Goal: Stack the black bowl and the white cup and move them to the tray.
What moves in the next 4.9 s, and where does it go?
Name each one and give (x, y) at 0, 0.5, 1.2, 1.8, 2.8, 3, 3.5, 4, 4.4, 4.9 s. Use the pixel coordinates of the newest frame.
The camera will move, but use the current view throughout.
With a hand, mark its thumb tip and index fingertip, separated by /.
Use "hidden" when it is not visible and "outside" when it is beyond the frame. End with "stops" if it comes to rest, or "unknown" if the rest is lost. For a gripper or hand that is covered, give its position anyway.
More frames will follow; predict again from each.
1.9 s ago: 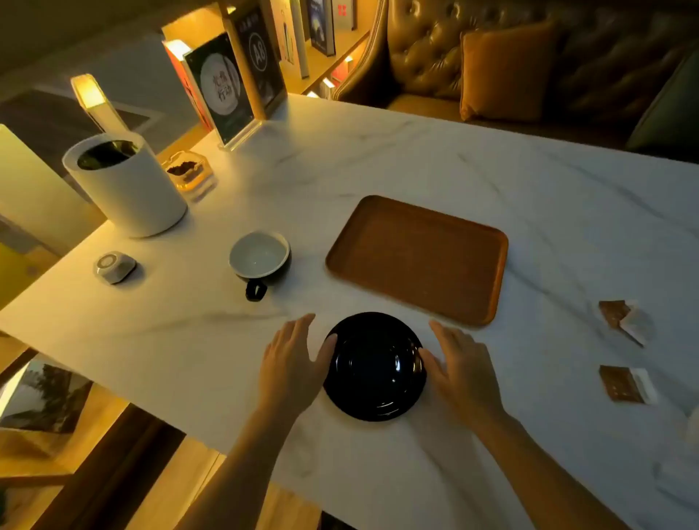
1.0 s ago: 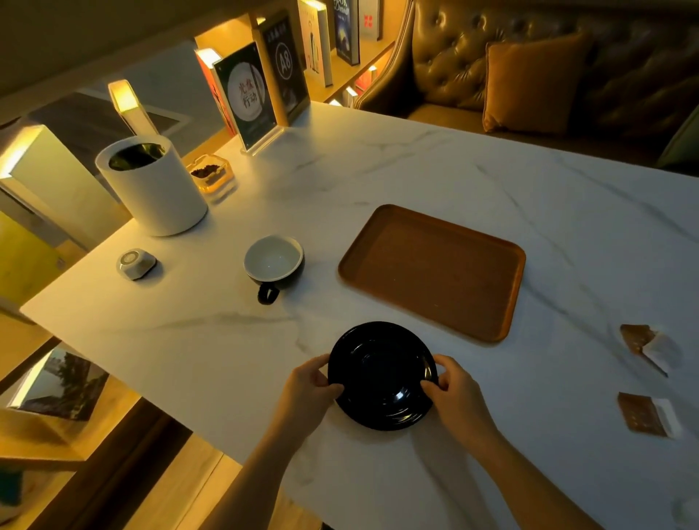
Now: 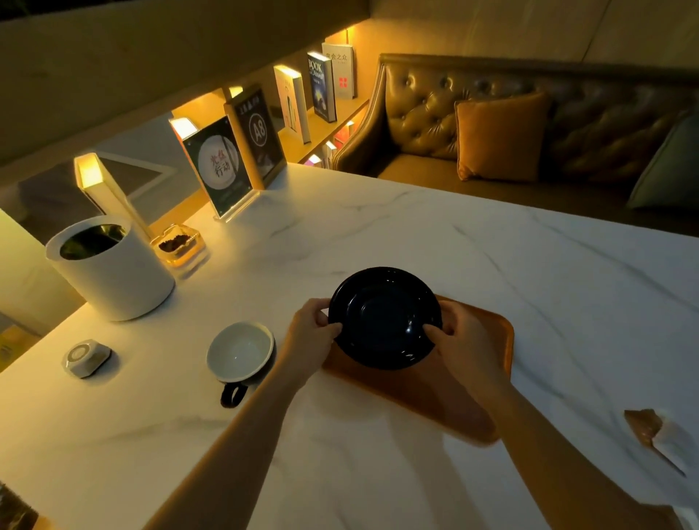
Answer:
cup, white inside and black outside: (241, 355) (241, 355) (241, 355) (241, 355) (243, 353) (243, 353) (265, 318) (364, 281) (381, 298) (379, 303)
left hand: (336, 325)/(339, 305) (340, 316)/(340, 300) (341, 319)/(345, 305) (321, 279)/(316, 267) (224, 364)/(225, 344) (224, 364)/(226, 345) (236, 317)/(241, 302) (334, 281)/(344, 260) (356, 296)/(365, 282) (356, 302)/(364, 289)
right hand: (423, 322)/(422, 302) (411, 324)/(417, 309) (407, 327)/(416, 312) (394, 295)/(402, 284) (250, 381)/(263, 328) (248, 378)/(266, 328) (270, 354)/(290, 296) (359, 317)/(386, 264) (377, 331)/(402, 285) (378, 335)/(398, 289)

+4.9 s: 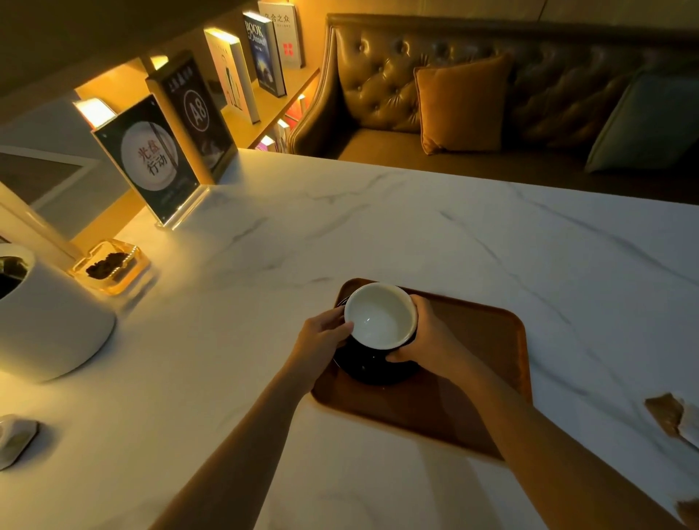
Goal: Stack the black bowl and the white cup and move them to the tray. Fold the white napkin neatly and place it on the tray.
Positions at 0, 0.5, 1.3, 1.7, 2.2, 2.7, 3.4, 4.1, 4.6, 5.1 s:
left hand: (353, 321)/(360, 303) (354, 324)/(353, 304) (367, 322)/(351, 294) (473, 397)/(453, 355) outside/(687, 471) outside outside outside outside outside
right hand: (383, 356)/(397, 297) (383, 360)/(395, 300) (410, 350)/(428, 295) (517, 420)/(543, 363) outside outside outside outside outside outside

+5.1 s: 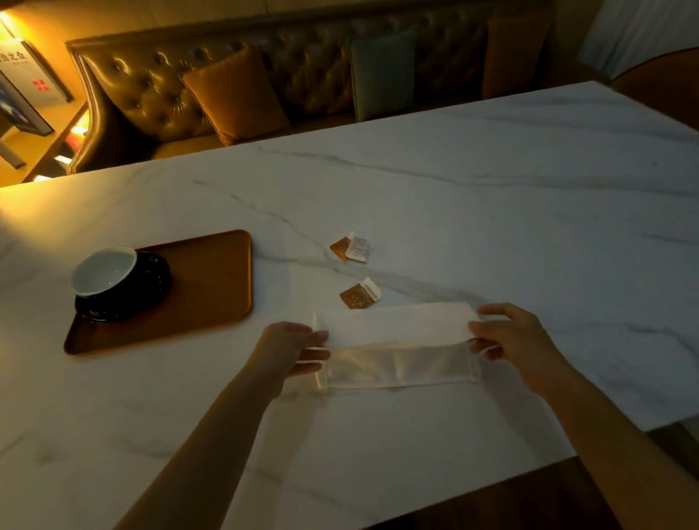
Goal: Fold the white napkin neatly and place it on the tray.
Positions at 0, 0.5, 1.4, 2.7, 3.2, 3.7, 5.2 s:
white cloth napkin: (396, 345) (396, 347) (395, 349) (395, 349) (418, 366) (435, 365) (435, 359)
left hand: (326, 334)/(317, 330) (325, 371)/(319, 375) (312, 346)/(296, 345) (362, 328)/(340, 301) (442, 327)/(487, 318) (489, 319)/(501, 314) (388, 349)/(397, 348)
right hand: (470, 325)/(474, 314) (472, 359)/(474, 361) (458, 334)/(468, 332) (431, 326)/(446, 301) (457, 352)/(482, 347) (507, 352)/(520, 355) (450, 408)/(444, 404)

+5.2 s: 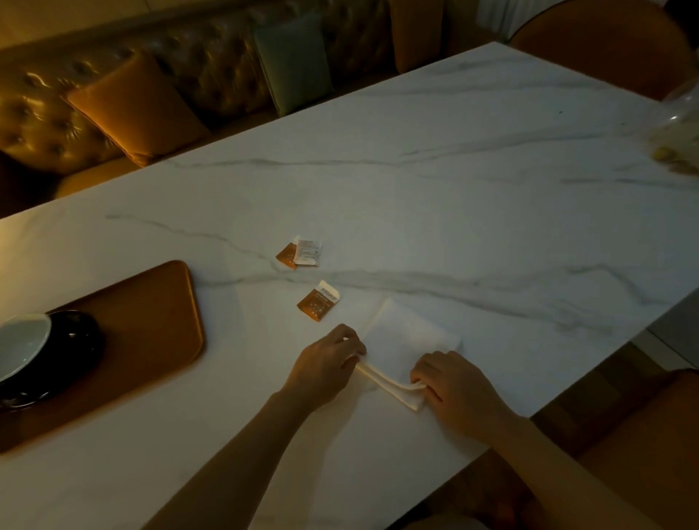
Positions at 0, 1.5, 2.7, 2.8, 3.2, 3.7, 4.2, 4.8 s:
white cloth napkin: (404, 350) (403, 353) (409, 365) (402, 363) (386, 347) (339, 341) (276, 366) (165, 329)
left hand: (357, 351)/(366, 346) (412, 367)/(387, 321) (388, 333)/(365, 307) (388, 334)/(368, 305) (372, 326)/(373, 318) (321, 315)/(325, 312) (238, 344)/(241, 346) (122, 318)/(125, 313)
right hand: (429, 392)/(422, 391) (416, 356)/(412, 355) (399, 328)/(409, 320) (395, 332)/(398, 324) (380, 323)/(379, 313) (361, 359)/(351, 336) (304, 341)/(307, 340) (190, 305)/(197, 305)

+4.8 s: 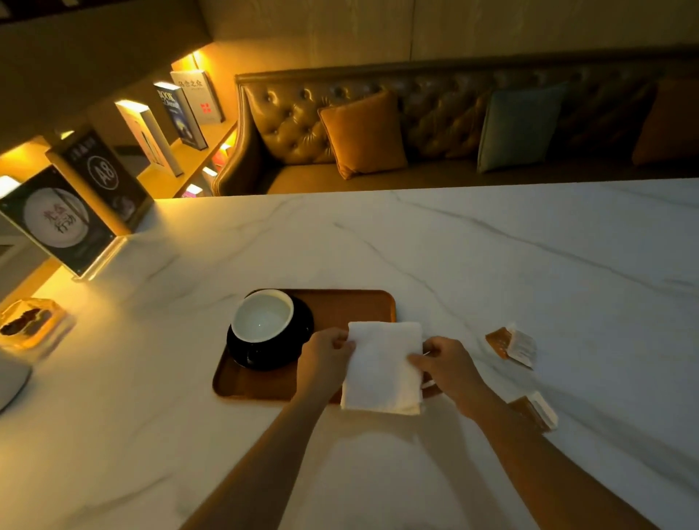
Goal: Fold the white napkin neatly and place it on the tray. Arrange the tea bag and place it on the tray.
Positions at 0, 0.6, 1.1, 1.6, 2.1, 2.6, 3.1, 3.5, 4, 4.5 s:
white cloth napkin: (383, 367) (364, 319) (359, 317) (360, 319) stops
white tea bag: (522, 349) (522, 349) (522, 349) (522, 349) (522, 349) (522, 349) (522, 349) (522, 343) (528, 340) (552, 366)
orange and white tea packet: (535, 412) (535, 412) (535, 412) (535, 412) (535, 412) (531, 416) (528, 420) (536, 428) (552, 430) (583, 395)
left hand: (351, 336)/(349, 330) (337, 295)/(337, 296) (361, 321)/(348, 295) (357, 325)/(344, 299) (358, 324)/(346, 304) (439, 332)/(430, 320) (515, 345)/(498, 341) (531, 349)/(497, 331) (522, 337)/(518, 328) (555, 375)/(548, 367)
right hand: (408, 354)/(413, 356) (382, 305)/(389, 312) (363, 316)/(380, 298) (360, 325)/(380, 304) (365, 328)/(379, 312) (473, 350)/(485, 334) (520, 416)/(542, 399) (526, 428)/(549, 407) (551, 407)/(546, 390) (591, 379)/(580, 372)

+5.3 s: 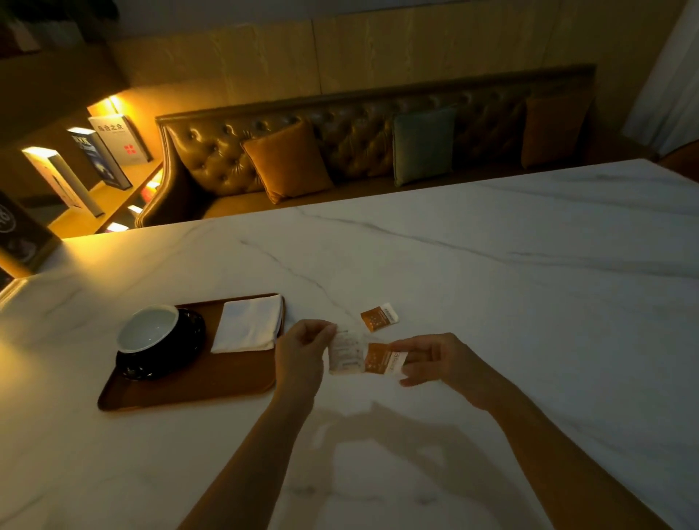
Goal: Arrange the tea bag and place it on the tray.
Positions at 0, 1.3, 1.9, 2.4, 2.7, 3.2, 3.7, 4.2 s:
white tea bag: (346, 352) (384, 388) (392, 406) (389, 403) (356, 365) (313, 330) (318, 339) (315, 342)
left hand: (331, 325)/(335, 326) (375, 368)/(373, 363) (377, 378)/(382, 376) (374, 372)/(383, 374) (341, 344)/(347, 342) (300, 319)/(303, 315) (306, 333)/(311, 327) (302, 333)/(307, 329)
right hand: (400, 372)/(388, 350) (391, 371)/(402, 374) (393, 377)/(393, 380) (392, 373)/(394, 378) (397, 348)/(397, 354) (397, 312)/(402, 314) (389, 307)/(395, 309) (381, 289)/(387, 306)

